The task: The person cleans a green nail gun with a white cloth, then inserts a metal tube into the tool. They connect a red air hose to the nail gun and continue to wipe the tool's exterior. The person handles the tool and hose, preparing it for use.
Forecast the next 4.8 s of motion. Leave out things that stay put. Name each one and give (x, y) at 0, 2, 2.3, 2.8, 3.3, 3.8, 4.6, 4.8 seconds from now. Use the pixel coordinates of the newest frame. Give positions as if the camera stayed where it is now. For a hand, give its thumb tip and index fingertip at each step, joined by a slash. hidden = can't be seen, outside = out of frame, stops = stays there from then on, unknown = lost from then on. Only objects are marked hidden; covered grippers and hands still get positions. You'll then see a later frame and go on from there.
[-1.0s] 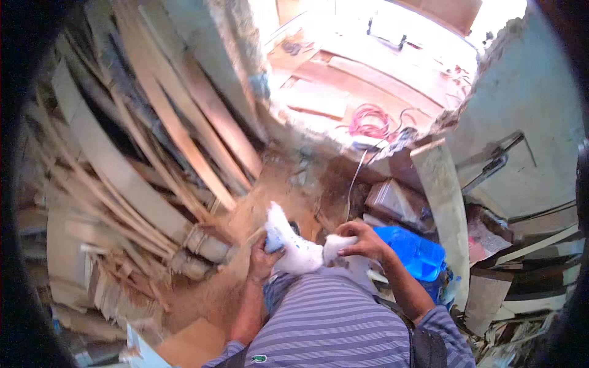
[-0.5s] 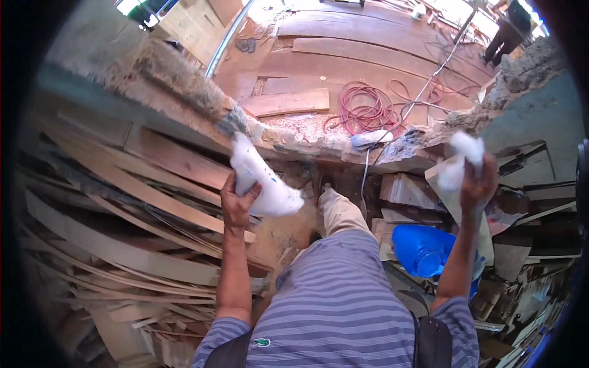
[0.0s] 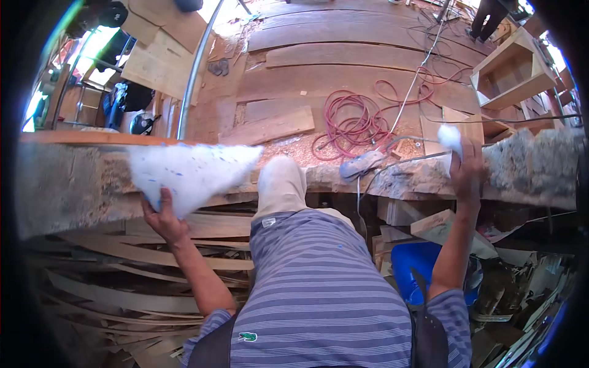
large white fluffy cloth: (189, 173) outside outside outside outside outside hidden hidden
small white fluffy cloth: (450, 143) (437, 78) (443, 28) (431, 44) (443, 14) outside outside outside
left hand: (163, 187)/(154, 180) outside outside outside outside outside outside outside
right hand: (458, 150)/(461, 135) (440, 78)/(443, 83) (445, 26)/(447, 28) (429, 42)/(433, 47) (444, 12)/(446, 15) outside outside outside

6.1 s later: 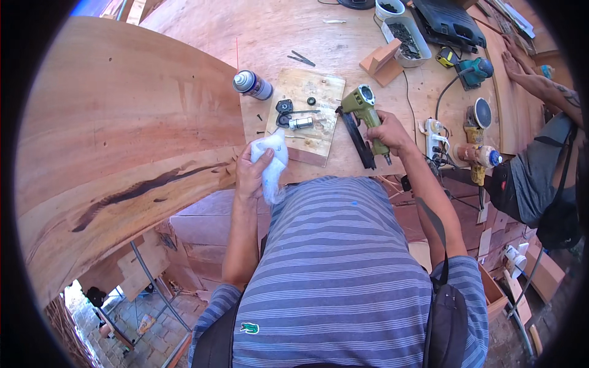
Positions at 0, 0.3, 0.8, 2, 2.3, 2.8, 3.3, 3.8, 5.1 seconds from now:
small white fluffy cloth: (272, 161) (278, 149) (322, 111) (323, 117) (323, 144) (312, 128) (325, 135) (319, 114) (321, 123)
green nail gun: (364, 120) (363, 115) (346, 110) (340, 108) (337, 112) (338, 112) (339, 110) (338, 105) (336, 97)
left hand: (272, 150)/(270, 139) (278, 137)/(277, 125) (329, 122)/(317, 98) (333, 131)/(323, 118) (330, 140)/(322, 131) (315, 123)/(305, 113) (331, 149)/(328, 121) (326, 128)/(318, 117) (336, 117)/(336, 115)
right hand: (367, 136)/(364, 124) (362, 136)/(368, 122) (354, 128)/(360, 119) (347, 132)/(353, 121) (348, 132)/(350, 124) (347, 130)/(348, 122) (348, 132)/(350, 123) (348, 123)/(350, 114) (345, 117)/(346, 110)

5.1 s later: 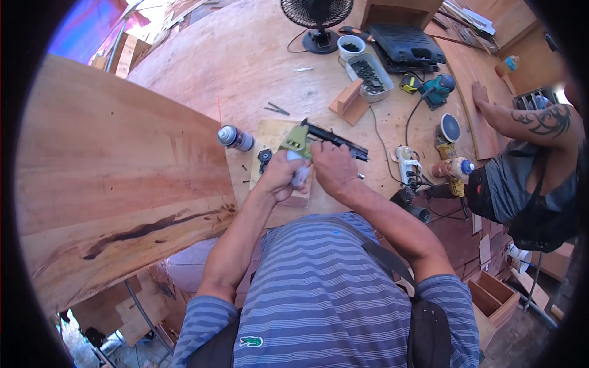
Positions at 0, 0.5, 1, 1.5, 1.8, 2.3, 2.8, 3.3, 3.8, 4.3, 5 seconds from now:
small white fluffy cloth: (297, 168) (295, 153) (288, 166) (294, 151) (303, 151) (318, 153) (339, 178) (356, 179) (368, 202) (347, 195) (308, 183)
green nail gun: (310, 143) (308, 135) (304, 145) (296, 126) (305, 134) (322, 140) (344, 158) (358, 161) (370, 182) (346, 169) (332, 151)
left hand: (310, 161)/(310, 159) (297, 161)/(287, 158) (296, 161)/(297, 173) (302, 144)/(304, 147) (303, 159)/(293, 149) (326, 153)/(326, 157) (338, 189)/(338, 179) (348, 187)/(352, 177) (358, 209)/(358, 201) (348, 205)/(348, 206) (309, 192)/(319, 185)
right hand: (319, 159)/(320, 153) (322, 149)/(321, 145) (320, 159)/(316, 155) (308, 148)/(311, 143) (318, 155)/(319, 148) (319, 172)/(329, 161) (352, 142)/(339, 155) (358, 145)/(356, 151) (364, 164)/(364, 165) (355, 156)/(353, 155) (356, 141)/(341, 137)

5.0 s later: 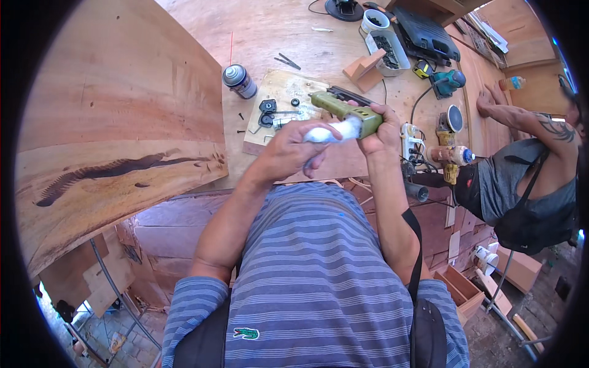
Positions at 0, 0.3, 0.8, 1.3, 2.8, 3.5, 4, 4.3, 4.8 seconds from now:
small white fluffy cloth: (329, 133) (284, 145) (349, 160) (360, 159) (313, 150) (310, 152) (322, 160) (329, 162) (288, 137)
green nail gun: (348, 110) (363, 105) (349, 111) (348, 120) (344, 141) (339, 132) (350, 135) (354, 134) (360, 143)
left hand: (331, 143)/(341, 138) (286, 134)/(292, 135) (343, 165)/(359, 136) (351, 165)/(351, 151) (310, 154)/(317, 139) (318, 154)/(316, 142) (331, 163)/(326, 147) (338, 166)/(332, 151) (301, 113)/(289, 111)
right hand: (375, 105)/(358, 99) (400, 105)/(371, 97) (383, 106)/(369, 103) (376, 111)/(363, 110) (373, 131)/(347, 130) (381, 126)/(343, 126) (391, 128)/(353, 124) (391, 126)/(355, 123) (391, 124)/(356, 130)

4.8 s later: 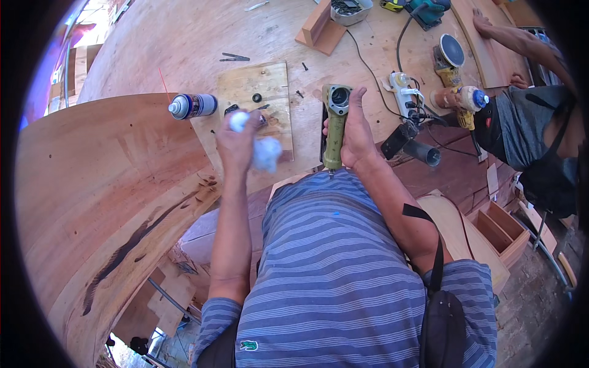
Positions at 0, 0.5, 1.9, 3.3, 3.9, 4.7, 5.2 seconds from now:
small white fluffy cloth: (258, 143) (235, 102) (227, 129) stops
green nail gun: (335, 121) (339, 125) (307, 109) (330, 103) (342, 109) (338, 113) (338, 113)
red air hose: (463, 225) (463, 225) (463, 225) (463, 225) (463, 225) (485, 286) (481, 297)
left hand: (259, 113)/(250, 113) (253, 98)/(228, 86) (310, 117)/(307, 112) (339, 111)/(323, 99) (333, 108)/(316, 84) (273, 117)/(261, 104) (389, 199)/(386, 182)
right hand: (364, 87)/(327, 105) (388, 87)/(338, 111) (320, 101)/(319, 100) (423, 244)/(422, 232) (428, 291)/(430, 282) (493, 290)/(489, 287) (483, 298)/(481, 294)

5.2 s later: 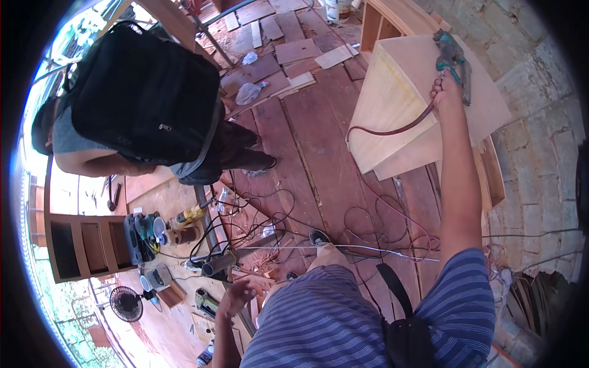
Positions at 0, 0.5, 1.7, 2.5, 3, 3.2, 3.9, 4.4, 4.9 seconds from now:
teal and grey nail gun: (453, 63) (402, 110) (381, 153) (438, 76) (427, 84) stops
red air hose: (391, 132) (378, 195) (386, 212) (352, 258) (403, 221) (369, 194) (321, 226) (319, 255) (289, 246)
left hand: (252, 292)/(251, 283) (386, 142)/(378, 135) (400, 175)/(395, 164) (439, 76)/(434, 72) (424, 135)/(418, 129) (327, 231)/(324, 225) (219, 304)/(209, 306) (228, 296)/(211, 298) (229, 293)/(206, 295)
right hand: (444, 66)/(437, 74) (407, 169)/(397, 170) (390, 205)/(383, 207) (383, 280)/(380, 280) (380, 262)/(378, 265) (370, 247)/(368, 248) (269, 273)/(271, 270) (250, 300)/(254, 295) (220, 296)/(222, 292)

